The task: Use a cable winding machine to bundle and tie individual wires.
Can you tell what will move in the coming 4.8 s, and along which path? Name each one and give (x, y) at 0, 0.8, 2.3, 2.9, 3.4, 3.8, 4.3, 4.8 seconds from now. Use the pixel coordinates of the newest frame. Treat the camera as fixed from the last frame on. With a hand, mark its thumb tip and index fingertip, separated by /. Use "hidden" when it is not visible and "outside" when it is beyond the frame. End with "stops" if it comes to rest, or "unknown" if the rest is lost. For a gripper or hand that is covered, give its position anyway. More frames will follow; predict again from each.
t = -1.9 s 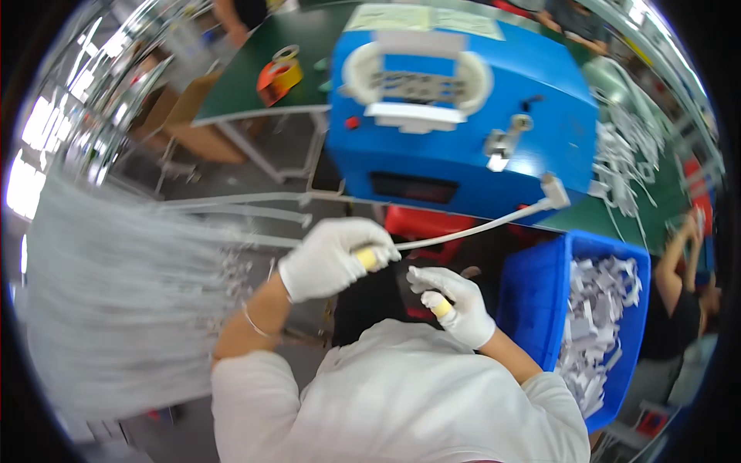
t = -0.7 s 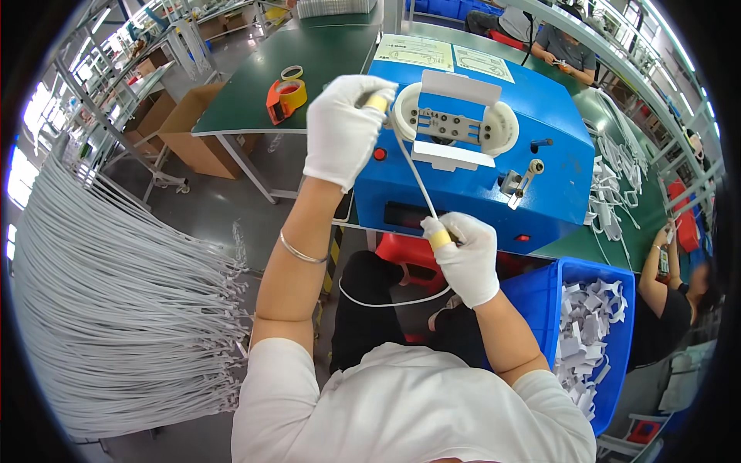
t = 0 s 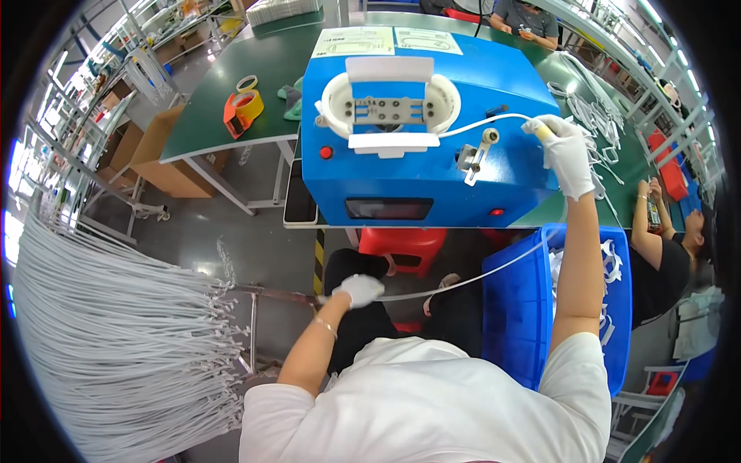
white cable: (509, 262) (521, 141) (393, 77) (381, 77) (367, 58) (577, 173) (562, 171) hidden
white paper cable sleeve: (394, 142) (394, 142) (400, 141) (402, 141) (382, 153) (565, 179) (562, 179) hidden
left hand: (384, 286)/(382, 286) (418, 295)/(427, 287) (360, 80)/(363, 74) (360, 82)/(360, 74) (299, 39)/(315, 55) (213, 143)/(227, 121) (267, 123)/(273, 111) (479, 161)/(491, 125)
right hand: (536, 122)/(529, 128) (536, 149)/(532, 156) (395, 56)/(393, 60) (400, 78)/(404, 68) (429, 56)/(433, 60) (612, 171)/(604, 174) (582, 269)/(580, 266) (536, 178)/(533, 176)

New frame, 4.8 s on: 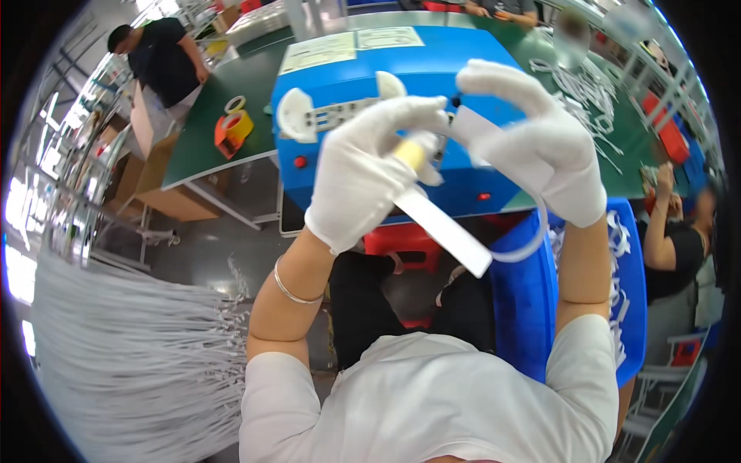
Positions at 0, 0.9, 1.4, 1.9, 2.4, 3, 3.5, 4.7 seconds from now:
white cable: hidden hidden (129, 255) (284, 298) (366, 279) (447, 208) (536, 260) (411, 72)
white paper cable sleeve: (452, 231) (351, 143) stops
left hand: (430, 148)/(439, 110) (247, 226)/(242, 226) (218, 264)/(218, 263) (401, 265)/(409, 256) (274, 107)/(272, 94) (303, 177)/(308, 182) (357, 329)/(363, 333) (308, 74)/(319, 70)
right hand: (491, 154)/(484, 152) (504, 151)/(496, 131) (416, 265)/(407, 258) (382, 242)/(371, 233) (354, 200)/(349, 216) (523, 107)/(515, 116) (526, 102)/(520, 114) (382, 55)/(363, 38)

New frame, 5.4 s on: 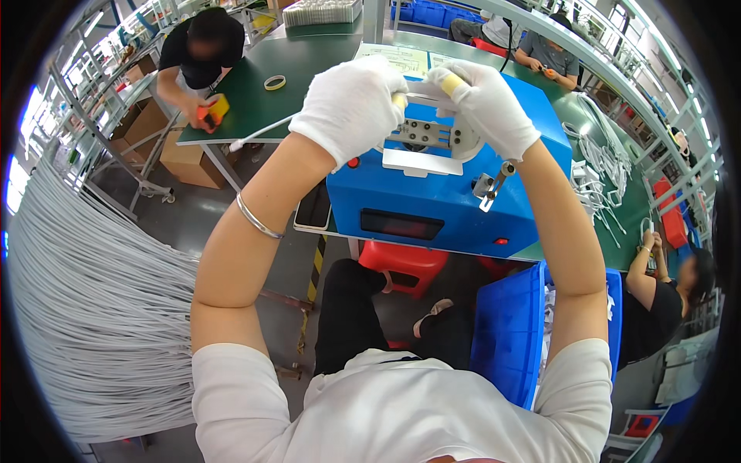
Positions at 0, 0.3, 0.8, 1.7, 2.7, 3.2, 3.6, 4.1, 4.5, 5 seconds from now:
white cable: (421, 100) (411, 96) (399, 101) (564, 208) hidden hidden hidden hidden hidden hidden
white cable: hidden hidden hidden hidden hidden hidden hidden hidden (220, 252) (287, 331)
white paper cable sleeve: (421, 162) (423, 162) (404, 164) (566, 217) hidden hidden hidden hidden hidden hidden
white paper cable sleeve: hidden hidden hidden hidden (468, 204) (423, 159) stops
left hand: (394, 99)/(390, 96) (394, 90)/(390, 76) (401, 87)/(386, 91) (272, 182)/(274, 172) (414, 112)/(424, 94) (367, 91)/(362, 85) (380, 133)/(379, 105) (176, 239)/(176, 240) (336, 274)/(335, 272) (419, 335)/(424, 337)
right hand: (435, 79)/(429, 86) (434, 96)/(433, 91) (422, 89)/(436, 92) (544, 293)/(543, 287) (519, 136)/(510, 109) (482, 131)/(479, 115) (496, 132)/(485, 117) (469, 274)/(464, 268) (400, 319)/(392, 309) (429, 292)/(411, 288)

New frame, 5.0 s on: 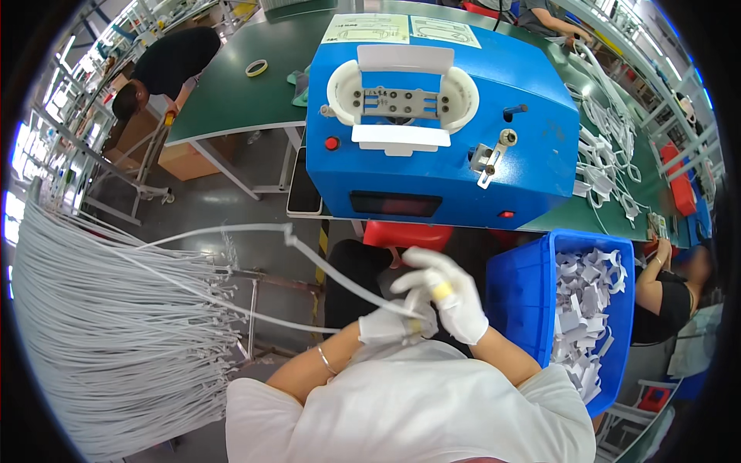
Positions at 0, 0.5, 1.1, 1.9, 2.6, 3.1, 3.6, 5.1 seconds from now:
white cable: (289, 324) (317, 288) (403, 339) (436, 231) (548, 285) (480, 126) (453, 58) (399, 66)
left hand: (425, 318)/(430, 319) (414, 268)/(416, 260) (310, 72)/(318, 57) (310, 142)/(308, 131) (413, 337)/(423, 336) (432, 284)/(450, 263) (423, 36)/(436, 36) (382, 66)/(376, 56)
right hand: (429, 278)/(411, 273) (408, 248)/(402, 261) (404, 229)/(393, 244) (559, 125)/(552, 140) (582, 151)/(573, 166) (537, 131)/(538, 137) (445, 10)/outside (405, 61)/(419, 63)

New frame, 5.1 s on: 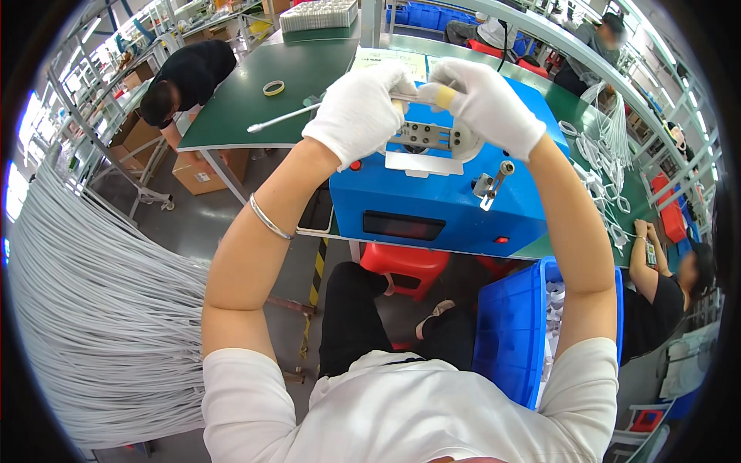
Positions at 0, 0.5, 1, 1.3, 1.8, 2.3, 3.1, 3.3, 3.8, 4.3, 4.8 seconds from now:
white cable: (415, 101) (471, 64) (569, 209) (569, 209) hidden hidden hidden hidden hidden hidden hidden
white cable: hidden hidden hidden hidden hidden hidden hidden hidden (165, 232) (310, 326) (370, 330)
white paper cable sleeve: (424, 163) (461, 150) (566, 217) (566, 217) hidden hidden hidden hidden hidden hidden hidden
white paper cable sleeve: hidden hidden hidden hidden (567, 284) (426, 161) stops
left hand: (406, 100)/(401, 91) (309, 60)/(320, 47) (222, 200)/(226, 190) (258, 176)/(261, 166) (507, 258)/(509, 220) (375, 93)/(375, 77) (381, 156)/(363, 121) (259, 217)/(250, 210) (244, 255)/(240, 250) (431, 309)/(437, 307) (316, 130)/(326, 117)
right hand: (426, 98)/(437, 101) (526, 88)/(519, 91) (565, 285)/(567, 280) (555, 290)/(557, 286) (617, 269)/(611, 265) (491, 139)/(494, 121) (497, 145)/(492, 125) (529, 208)/(524, 190) (408, 331)/(402, 325) (447, 291)/(433, 281) (410, 240)/(394, 267)

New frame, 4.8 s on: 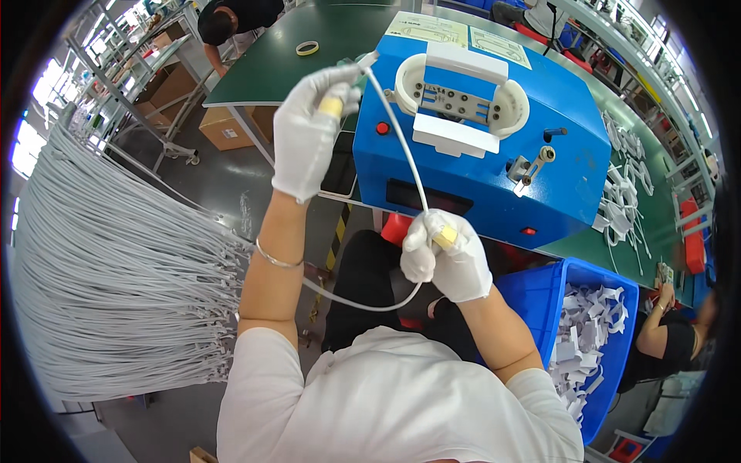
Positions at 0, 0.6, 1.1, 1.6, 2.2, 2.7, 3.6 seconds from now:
white cable: (376, 309) (393, 328) (475, 241) (529, 284) (564, 167) (505, 79) (464, 74)
left hand: (342, 88)/(355, 76) (395, 66)/(402, 61) (383, 82)/(386, 72) (356, 306)/(370, 299) (451, 321)/(460, 312) (508, 45)/(526, 49) (438, 68)/(437, 59)
right hand: (433, 218)/(412, 245) (454, 228)/(463, 259) (611, 185)/(598, 196) (607, 158)/(595, 166) (590, 192)/(581, 205) (522, 37)/(523, 34) (478, 61)/(477, 67)

